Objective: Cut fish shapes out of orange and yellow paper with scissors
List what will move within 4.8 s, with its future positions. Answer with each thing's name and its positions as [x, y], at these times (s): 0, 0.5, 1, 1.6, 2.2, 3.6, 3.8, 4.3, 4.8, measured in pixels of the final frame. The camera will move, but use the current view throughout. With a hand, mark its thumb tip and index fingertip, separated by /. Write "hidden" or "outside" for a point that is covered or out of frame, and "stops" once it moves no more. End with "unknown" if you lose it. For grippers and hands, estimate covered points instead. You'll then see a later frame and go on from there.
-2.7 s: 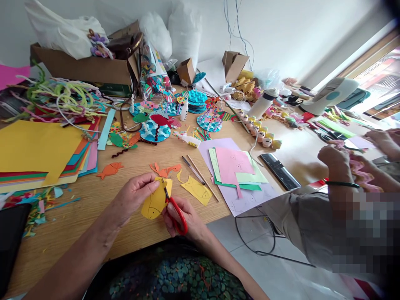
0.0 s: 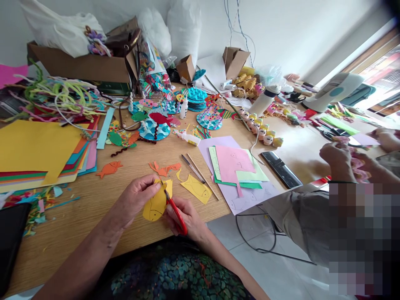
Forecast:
red-handled scissors: [173, 207] [172, 208] [173, 209] [175, 207] [177, 201] [177, 173] [178, 160] [178, 155] [169, 189]
yellow paper fish cutout: [156, 202] [151, 205] [145, 207] [144, 205] [142, 193] [150, 188] [146, 169] [142, 160] [123, 156]
left hand: [165, 185]/[159, 193] [163, 187]/[156, 194] [162, 189]/[153, 195] [164, 190]/[155, 195] [161, 183]/[150, 186] [151, 181]/[148, 184] [137, 165]/[144, 165] [156, 165]/[155, 165] [145, 160]/[144, 159]
right hand: [165, 204]/[168, 217] [164, 207]/[170, 219] [164, 209]/[174, 219] [167, 207]/[177, 217] [170, 202]/[181, 212] [169, 183]/[171, 179] [165, 169]/[171, 166] [160, 162]/[169, 161] [162, 185]/[164, 197]

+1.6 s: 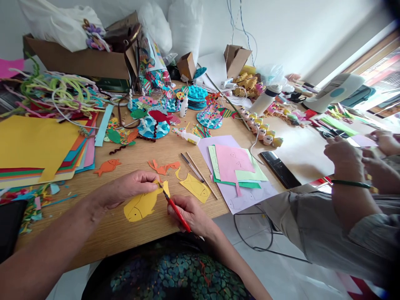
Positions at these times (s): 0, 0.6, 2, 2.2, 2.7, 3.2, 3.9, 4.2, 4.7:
red-handled scissors: [174, 206] [176, 200] [176, 172] [177, 158] [177, 153] [167, 188] [163, 191] [167, 188] [165, 190]
yellow paper fish cutout: [142, 203] [140, 191] [148, 187] [144, 167] [141, 158] [121, 154] [131, 155] [135, 157] [133, 159]
left hand: [162, 189]/[153, 193] [160, 182]/[148, 184] [150, 179]/[147, 182] [136, 163]/[143, 163] [155, 163]/[153, 163] [144, 158]/[143, 157] [150, 160]/[149, 156] [154, 163]/[152, 159] [153, 164]/[151, 163]
right hand: [165, 205]/[175, 216] [169, 201]/[179, 211] [168, 182]/[170, 178] [163, 167]/[170, 165] [159, 160]/[168, 159] [161, 183]/[163, 196] [154, 187]/[161, 199] [157, 184]/[159, 197] [155, 187]/[156, 199]

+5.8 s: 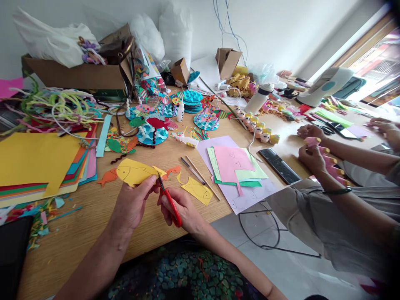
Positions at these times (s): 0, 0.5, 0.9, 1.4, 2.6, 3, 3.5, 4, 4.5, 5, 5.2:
red-handled scissors: [168, 197] [169, 199] [169, 202] [169, 205] [169, 203] [169, 205] [168, 206] [168, 208] [167, 205] stops
left hand: [158, 176]/[155, 174] [158, 178]/[156, 175] [157, 180]/[156, 178] [156, 184]/[157, 182] [156, 183]/[158, 180] [155, 184]/[157, 182] [155, 187]/[157, 184] [154, 187]/[157, 188] stops
right hand: [160, 195]/[159, 206] [159, 198]/[162, 208] [159, 201]/[164, 211] [159, 202]/[167, 214] [160, 200]/[164, 212] [159, 203]/[165, 214] [159, 203]/[168, 216] stops

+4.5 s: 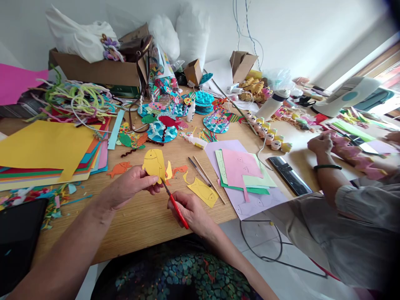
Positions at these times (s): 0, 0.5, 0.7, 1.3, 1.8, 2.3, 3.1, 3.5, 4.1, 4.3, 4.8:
yellow paper fish cutout: [154, 165] [155, 166] [156, 166] [157, 166] [158, 166] [157, 167] [160, 165] [161, 167] stops
left hand: [161, 181]/[163, 183] [162, 182]/[163, 183] [163, 182]/[164, 185] [164, 183]/[165, 184] [165, 183]/[166, 184] [164, 179]/[164, 183] [168, 174]/[165, 180] stops

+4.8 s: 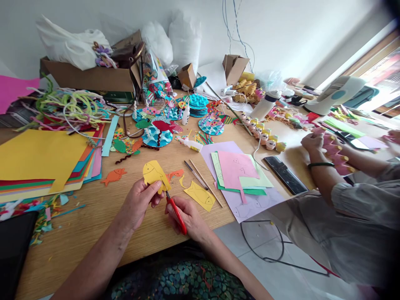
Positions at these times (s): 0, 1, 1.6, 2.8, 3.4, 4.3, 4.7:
yellow paper fish cutout: [156, 175] [156, 177] [155, 179] [160, 184] [165, 189] stops
left hand: [164, 182]/[162, 189] [166, 185]/[163, 193] [161, 182]/[159, 188] [161, 179]/[155, 180] [167, 188]/[164, 185] [168, 183]/[162, 190] [169, 184]/[162, 191]

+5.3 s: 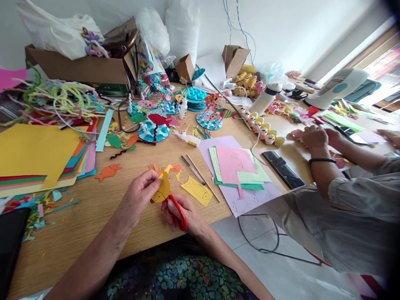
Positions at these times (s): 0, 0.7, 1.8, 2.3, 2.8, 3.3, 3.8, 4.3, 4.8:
yellow paper fish cutout: [162, 187] [161, 187] [162, 193] [158, 195] [156, 193] [155, 184] [157, 186] stops
left hand: [166, 180]/[158, 188] [166, 180]/[160, 188] [166, 185]/[160, 192] [165, 188]/[157, 194] [161, 185]/[153, 189] [161, 180]/[158, 182] [162, 183]/[159, 185] stops
right hand: [167, 200]/[164, 211] [169, 199]/[165, 211] [169, 204]/[171, 215] [168, 205]/[178, 219] [166, 206]/[176, 216] [161, 200]/[161, 212] [163, 203]/[162, 212] [163, 204]/[170, 213] [164, 206]/[173, 215]

